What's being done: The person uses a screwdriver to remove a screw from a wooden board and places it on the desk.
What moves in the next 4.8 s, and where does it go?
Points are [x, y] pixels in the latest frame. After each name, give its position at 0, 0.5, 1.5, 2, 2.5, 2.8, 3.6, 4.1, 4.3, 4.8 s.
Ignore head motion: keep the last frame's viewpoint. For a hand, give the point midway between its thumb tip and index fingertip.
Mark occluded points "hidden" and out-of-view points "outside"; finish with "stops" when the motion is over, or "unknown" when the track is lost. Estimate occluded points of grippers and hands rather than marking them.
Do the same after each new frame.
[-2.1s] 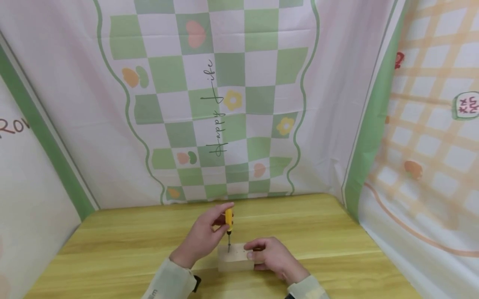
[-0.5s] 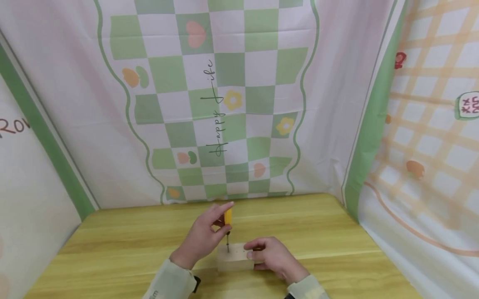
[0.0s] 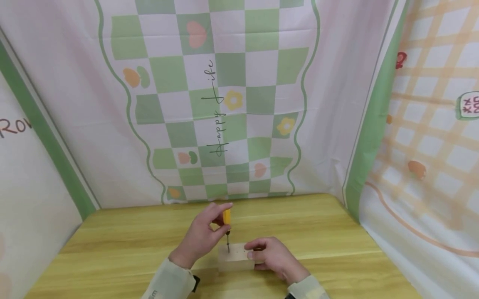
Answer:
yellow-handled screwdriver: [227, 224] [225, 223] [224, 222] [223, 222] [221, 222] [220, 221] [195, 218] [173, 258] [169, 265] [165, 268]
left hand: [242, 216] [240, 216] [238, 213] [237, 212] [237, 212] [237, 211] [206, 204] [185, 241] [182, 249] [179, 253]

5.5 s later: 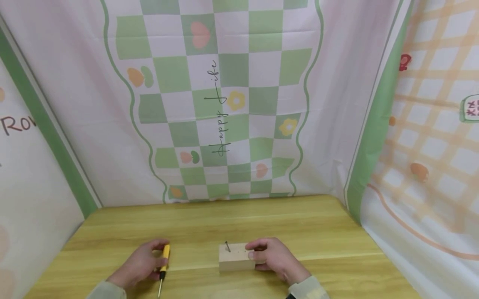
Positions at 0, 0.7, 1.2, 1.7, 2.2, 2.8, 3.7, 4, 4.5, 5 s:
small dark screw: [228, 247] [228, 247] [228, 247] [228, 247] [228, 247] [228, 247] [228, 247] [226, 245] [233, 241] [240, 237]
left hand: [178, 252] [175, 252] [180, 230] [223, 241] [234, 249] [235, 251] [235, 251] [235, 252] [235, 251] [233, 248]
right hand: [257, 252] [256, 252] [257, 252] [257, 251] [256, 251] [261, 234] [236, 241] [233, 243] [232, 246] [247, 229]

